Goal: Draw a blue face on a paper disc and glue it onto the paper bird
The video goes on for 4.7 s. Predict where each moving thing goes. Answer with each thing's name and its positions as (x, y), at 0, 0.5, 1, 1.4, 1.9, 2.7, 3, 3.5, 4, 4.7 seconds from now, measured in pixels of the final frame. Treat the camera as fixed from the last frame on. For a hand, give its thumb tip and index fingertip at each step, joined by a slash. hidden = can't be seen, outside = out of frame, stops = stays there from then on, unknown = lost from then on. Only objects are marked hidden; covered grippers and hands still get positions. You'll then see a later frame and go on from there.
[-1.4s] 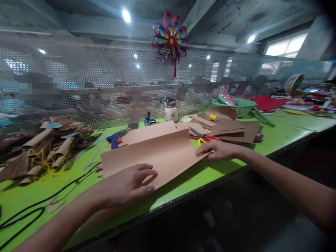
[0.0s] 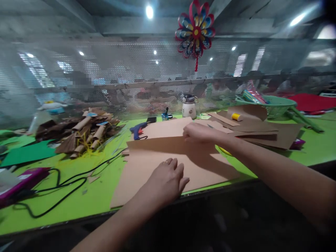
creased brown paper sheet: (171, 161) (173, 168) (172, 163) (172, 166) (173, 167) (174, 170) (173, 171) (172, 170) (173, 170) (167, 159)
left hand: (187, 178)/(181, 176) (189, 182)/(180, 178) (197, 196)/(183, 173) (196, 203)/(183, 175) (194, 201)/(184, 178) (168, 182)/(165, 171) (164, 186)/(163, 177) (168, 184)/(167, 170) (172, 184)/(170, 165) (172, 185)/(175, 175)
right hand: (185, 141)/(189, 144) (195, 152)/(192, 157) (186, 147)/(189, 149) (183, 158)/(175, 158) (184, 174)/(174, 162) (188, 172)/(174, 164) (189, 172)/(177, 166) (187, 174)/(176, 167) (188, 168)/(178, 167) (189, 160)/(184, 156)

